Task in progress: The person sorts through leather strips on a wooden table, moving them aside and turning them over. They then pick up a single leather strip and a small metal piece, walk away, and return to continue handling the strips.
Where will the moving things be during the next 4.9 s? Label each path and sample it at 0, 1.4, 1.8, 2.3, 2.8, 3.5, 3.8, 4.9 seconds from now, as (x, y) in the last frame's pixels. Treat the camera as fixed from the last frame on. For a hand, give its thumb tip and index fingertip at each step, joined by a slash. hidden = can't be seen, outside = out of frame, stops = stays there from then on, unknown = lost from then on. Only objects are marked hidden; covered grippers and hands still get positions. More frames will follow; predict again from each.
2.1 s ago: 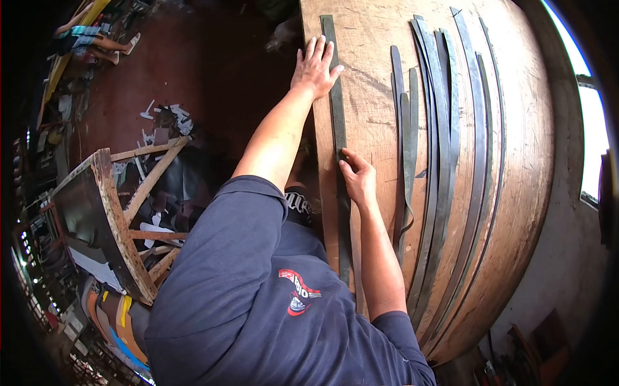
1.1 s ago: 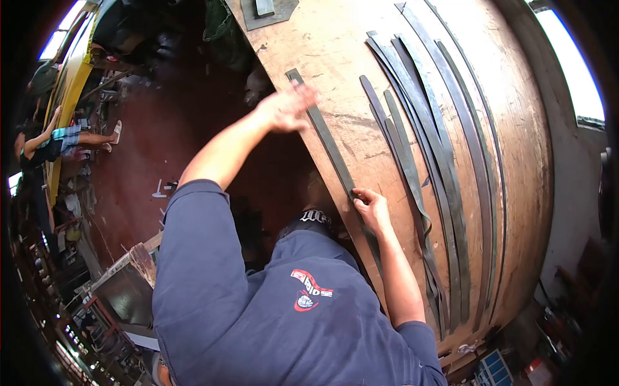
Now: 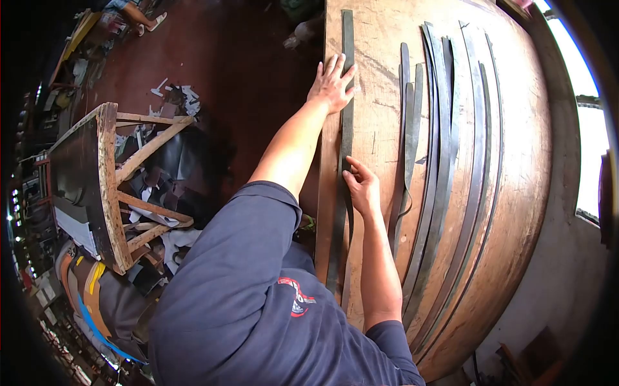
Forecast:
long dark green leather strip: (344, 181) hidden (345, 182) (344, 172) (344, 176) (342, 209) stops

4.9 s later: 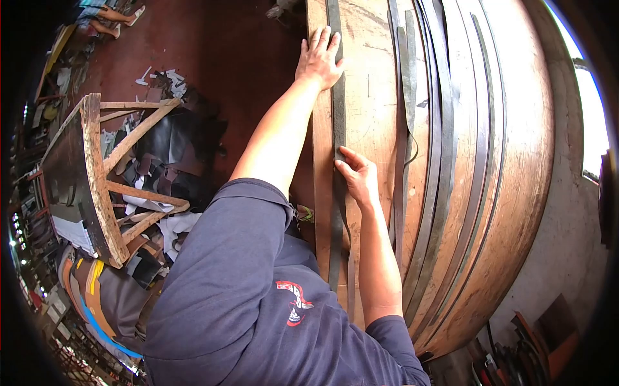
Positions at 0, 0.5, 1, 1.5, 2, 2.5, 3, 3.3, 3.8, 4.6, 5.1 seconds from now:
long dark green leather strip: (339, 160) (339, 157) (340, 155) (341, 152) (338, 190) (338, 197) (339, 197) (339, 198) (338, 198) (339, 197) (340, 190)
left hand: (348, 58)/(335, 32) (347, 58)/(336, 33) (318, 148)/(352, 128) (350, 86)/(343, 50) (347, 108)/(339, 78) (348, 107)/(339, 77) unknown
right hand: (336, 162)/(339, 149) (336, 161)/(340, 149) (337, 162)/(341, 151) (336, 164)/(342, 150) (340, 214)/(352, 190) (342, 215)/(341, 203) (342, 214)/(341, 202) stops

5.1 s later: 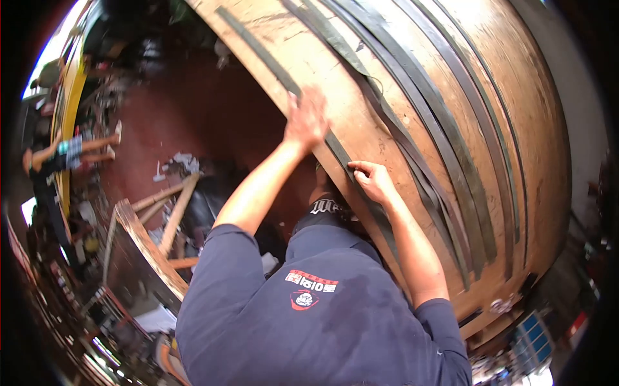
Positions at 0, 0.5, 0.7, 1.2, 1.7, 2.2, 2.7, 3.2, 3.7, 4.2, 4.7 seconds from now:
long dark green leather strip: (341, 156) (340, 153) (343, 156) (350, 169) (343, 162) (349, 166) (350, 170) (351, 171) (351, 170) (350, 168) (347, 163)
left hand: (330, 122)/(324, 94) (279, 82)/(276, 57) (302, 86)/(281, 64) (333, 126)/(309, 107) unknown
right hand: (357, 171)/(351, 163) (358, 172)/(352, 165) (353, 177)/(351, 165) (360, 197)/(360, 171) (359, 192)/(352, 170) (365, 200)/(361, 183) stops

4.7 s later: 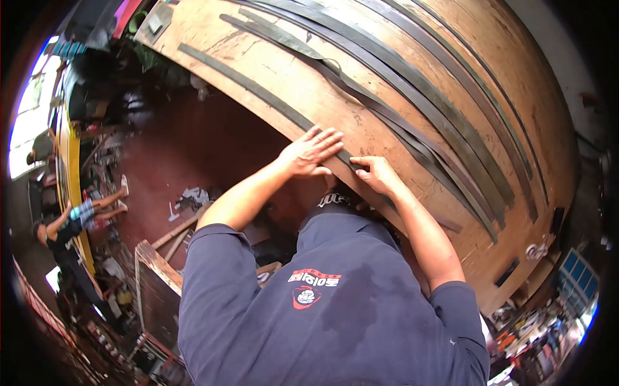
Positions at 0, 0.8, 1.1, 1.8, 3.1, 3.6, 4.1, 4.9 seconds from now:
long dark green leather strip: (329, 143) (342, 156) (349, 161) stops
left hand: (328, 174)/(340, 142) (338, 139)/(308, 122) (336, 138)/(308, 122) unknown
right hand: (358, 172)/(352, 160) (363, 182)/(357, 158) (384, 196)/(377, 170) (381, 195)/(372, 183) stops

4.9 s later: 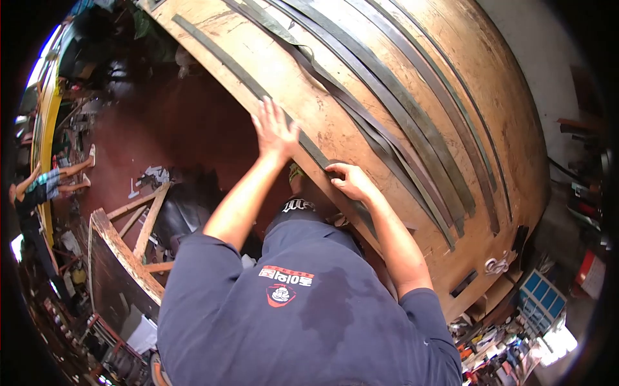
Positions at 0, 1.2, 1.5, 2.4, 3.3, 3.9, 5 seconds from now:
long dark green leather strip: (305, 141) (316, 155) (316, 155) (317, 156) (313, 152) (313, 150) (332, 171)
left hand: (298, 121)/(274, 101) (313, 139)/(289, 122) unknown
right hand: (335, 182)/(328, 170) (354, 208)/(346, 190) (353, 208)/(346, 189) (352, 207)/(346, 189) (353, 207)/(347, 191) (352, 205)/(348, 189) (359, 201)/(350, 178)

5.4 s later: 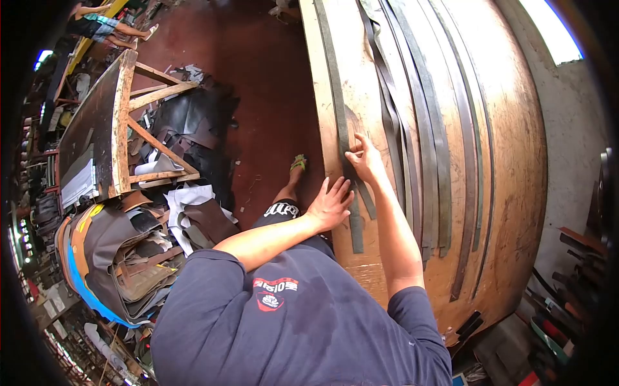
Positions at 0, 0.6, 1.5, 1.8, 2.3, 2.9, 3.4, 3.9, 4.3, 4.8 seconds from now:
long dark green leather strip: (339, 104) (341, 110) (341, 102) (340, 104) (340, 105) (340, 103) (341, 100) (341, 94) (344, 91) (345, 101)
left hand: (348, 213)/(353, 192) (345, 214)/(350, 192) (345, 102)/(337, 82) (344, 101)/(336, 81) (344, 101)/(337, 81) (344, 100)/(337, 81) (344, 102)/(336, 82) (329, 163)/(353, 148) (341, 113)/(359, 107) (344, 145)/(355, 145)
right hand: (347, 154)/(356, 135) (352, 165)/(356, 148) (347, 168)/(349, 156) (346, 168)/(349, 157) (347, 167)/(348, 157) (347, 167)/(349, 156) (347, 166)/(349, 157) (350, 166)/(352, 156) (352, 158)/(352, 150) (355, 184)/(362, 173)

